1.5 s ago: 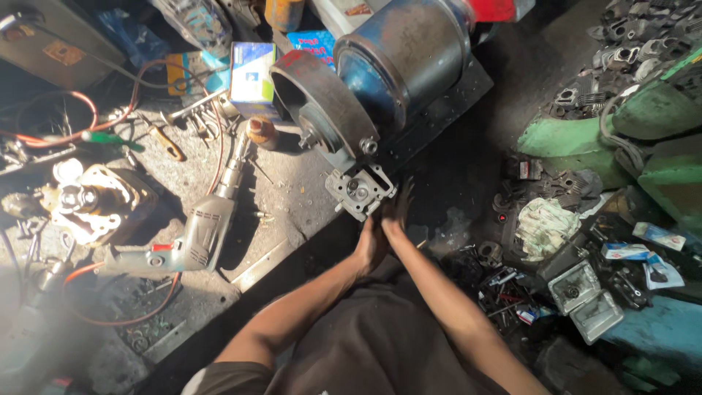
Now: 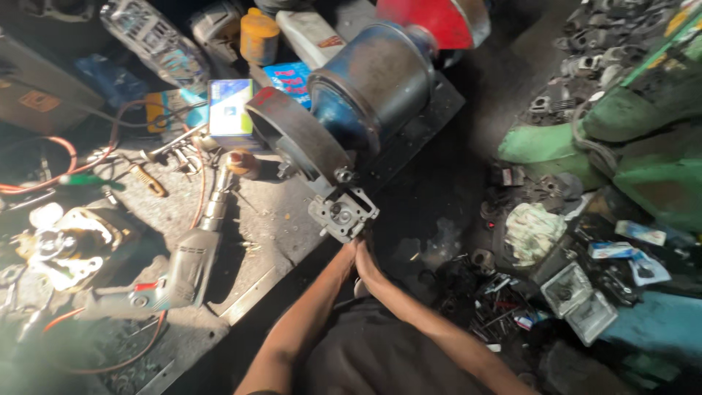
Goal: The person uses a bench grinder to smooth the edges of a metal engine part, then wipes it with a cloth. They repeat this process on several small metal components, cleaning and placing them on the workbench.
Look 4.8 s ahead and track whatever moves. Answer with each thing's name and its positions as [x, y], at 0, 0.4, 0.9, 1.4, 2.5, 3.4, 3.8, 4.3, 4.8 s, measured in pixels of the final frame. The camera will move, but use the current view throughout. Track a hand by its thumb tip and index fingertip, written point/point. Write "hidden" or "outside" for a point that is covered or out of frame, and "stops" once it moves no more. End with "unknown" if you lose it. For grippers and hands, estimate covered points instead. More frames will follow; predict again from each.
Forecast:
left hand: [355, 216]/[373, 219] [354, 221]/[375, 225] [356, 221]/[378, 229] [358, 223]/[377, 224] [362, 219]/[382, 218] [361, 216]/[381, 216] [360, 230]/[382, 229] [362, 214]/[380, 213] [365, 208]/[384, 213]
right hand: [365, 202]/[378, 184] [366, 209]/[373, 195] [364, 218]/[373, 206] [359, 218]/[371, 201] [370, 210]/[383, 195] [364, 208]/[376, 192] [365, 207]/[382, 188] [356, 213]/[361, 203] [360, 210]/[359, 205]

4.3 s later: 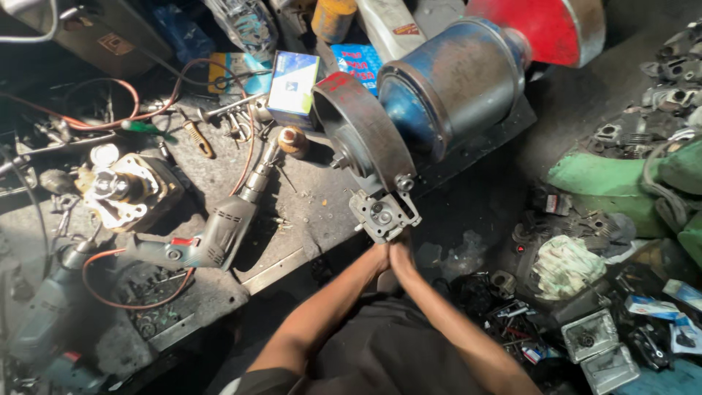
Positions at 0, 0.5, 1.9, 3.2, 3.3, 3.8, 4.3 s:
thin metal rod tool: hidden hidden hidden [403, 248] [400, 239] [404, 233] [393, 236]
left hand: [394, 214]/[412, 216] [398, 208]/[417, 217] [391, 208]/[408, 213] [373, 274]/[385, 276] [375, 278]/[389, 282] [342, 260]/[354, 262] [399, 280]/[408, 279]
right hand: [389, 212]/[396, 203] [394, 209]/[393, 204] [401, 211]/[402, 207] [403, 252]/[398, 248] [407, 251]/[401, 253] [411, 245]/[408, 251] [396, 245]/[390, 245]

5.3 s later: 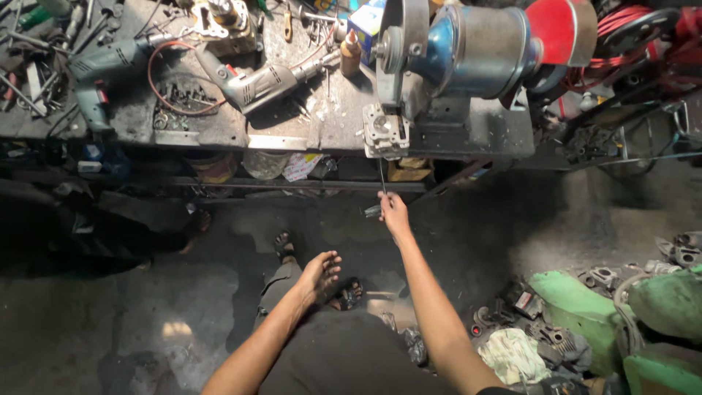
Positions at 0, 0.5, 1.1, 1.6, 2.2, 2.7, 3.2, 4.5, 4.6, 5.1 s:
thin metal rod tool: [384, 184] [378, 190] [378, 201] [372, 198] [372, 195] [370, 202] [371, 202] hidden hidden hidden
left hand: [332, 248]/[338, 251] [320, 206]/[325, 209] [318, 177]/[328, 178] [339, 192]/[350, 197] [363, 176]/[355, 142] [365, 165]/[359, 145] [363, 167]/[355, 151] [357, 175]/[350, 157] [339, 173]/[345, 168] [388, 167]/[396, 179]
right hand: [376, 185]/[370, 185] [380, 189]/[377, 193] [375, 199]/[368, 205] [373, 203]/[369, 205] [370, 201]/[365, 197] [370, 201]/[367, 201] [366, 207]/[360, 206] [371, 243]/[374, 246] [371, 229]/[373, 235] [381, 173]/[376, 176]

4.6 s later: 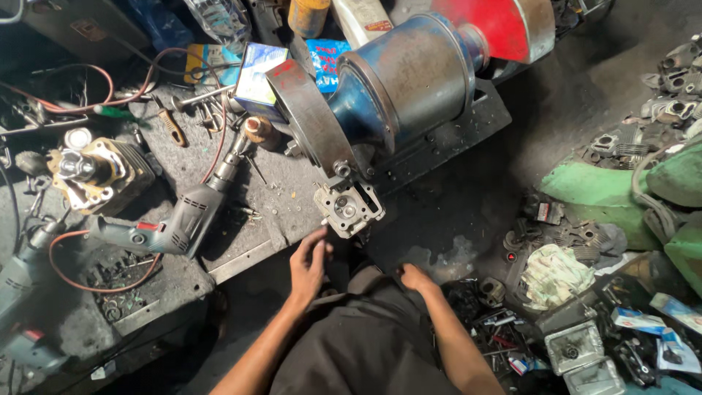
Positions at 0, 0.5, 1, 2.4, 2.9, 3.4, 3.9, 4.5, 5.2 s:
left hand: [322, 241]/[325, 228] [366, 198]/[379, 199] [365, 210]/[381, 212] [364, 218]/[382, 218] [361, 222]/[378, 219] [360, 220]/[378, 220] [364, 210]/[381, 212] [364, 214]/[381, 216] [366, 209]/[383, 216]
right hand: [379, 255]/[384, 257] [362, 211]/[358, 210] [367, 207]/[363, 207] [358, 205]/[362, 203] [364, 198]/[377, 190] [364, 198]/[388, 186] [362, 205]/[368, 198] [369, 200]/[368, 196] [365, 206]/[364, 204]

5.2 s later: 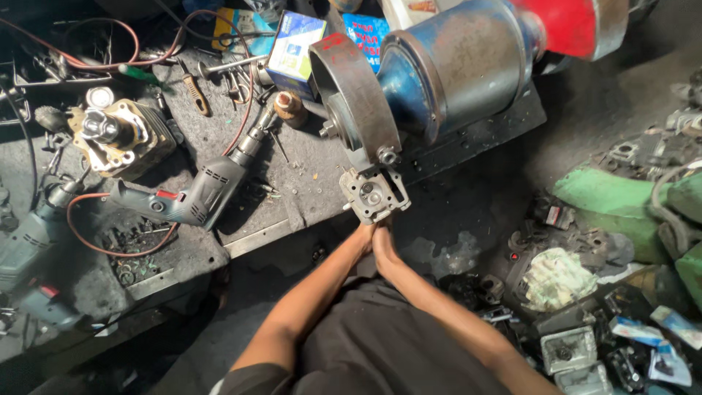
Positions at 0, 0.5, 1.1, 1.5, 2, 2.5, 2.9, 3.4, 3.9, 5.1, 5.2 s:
silver engine cylinder head: [374, 194] [374, 194] [374, 194] [374, 194] [384, 205] [379, 188] [329, 196] [334, 203] [341, 201] [333, 199] [314, 204]
thin metal rod tool: hidden hidden hidden hidden hidden hidden hidden hidden hidden [377, 189] [362, 177]
left hand: [382, 197]/[397, 205] [385, 193]/[400, 202] [384, 216]/[391, 217] [363, 229]/[368, 225] [379, 234]/[370, 225] [379, 200]/[371, 206] [323, 215]/[326, 215] [339, 225]/[287, 205] [362, 234]/[339, 167] [356, 225]/[329, 167] [337, 228]/[313, 173]
right hand: [382, 194]/[380, 191] [383, 189]/[378, 189] [385, 191]/[386, 184] [369, 224]/[367, 224] [374, 223]/[375, 215] [386, 226]/[383, 214] [358, 235]/[357, 223] [352, 229]/[359, 221] [343, 231]/[343, 217] [381, 192]/[380, 183] [369, 189]/[366, 166]

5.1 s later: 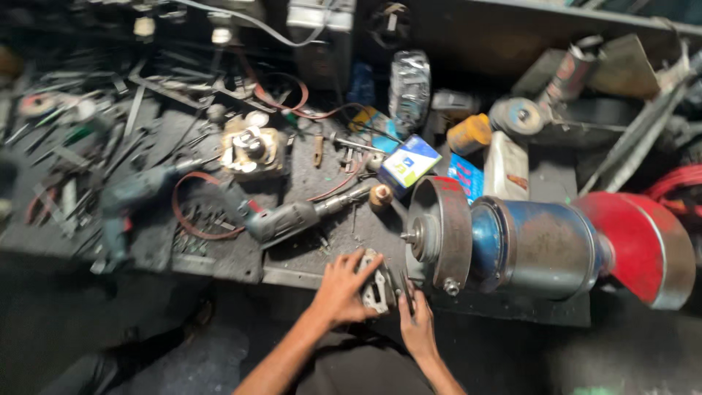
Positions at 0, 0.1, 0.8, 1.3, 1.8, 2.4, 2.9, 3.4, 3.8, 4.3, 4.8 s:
silver engine cylinder head: [373, 283] [354, 277] [309, 258] [303, 263] [298, 263] [298, 263] [298, 263] [298, 263] [298, 263] [301, 260] [314, 257]
thin metal rod tool: [407, 294] [399, 276] [402, 258] [403, 243] [403, 243] [403, 243] [403, 243] [403, 243] [403, 243] [403, 243] hidden
engine cylinder block with piston: [253, 149] [253, 149] [253, 149] [253, 149] [256, 146] [130, 101] hidden hidden hidden hidden hidden
left hand: [375, 315]/[381, 254] [357, 307]/[365, 251] [303, 301]/[292, 273] [308, 278]/[311, 274] [283, 291]/[296, 287] [214, 327]/[228, 317] [223, 353]/[237, 341] [218, 345]/[233, 333] [275, 293]/[289, 287] [299, 279]/[301, 278] [304, 271]/[292, 270]
right hand: [406, 297]/[409, 288] [398, 289]/[405, 267] [373, 250]/[380, 226] [306, 241]/[307, 227] [260, 150]/[278, 123] [149, 97]/[151, 62] unknown

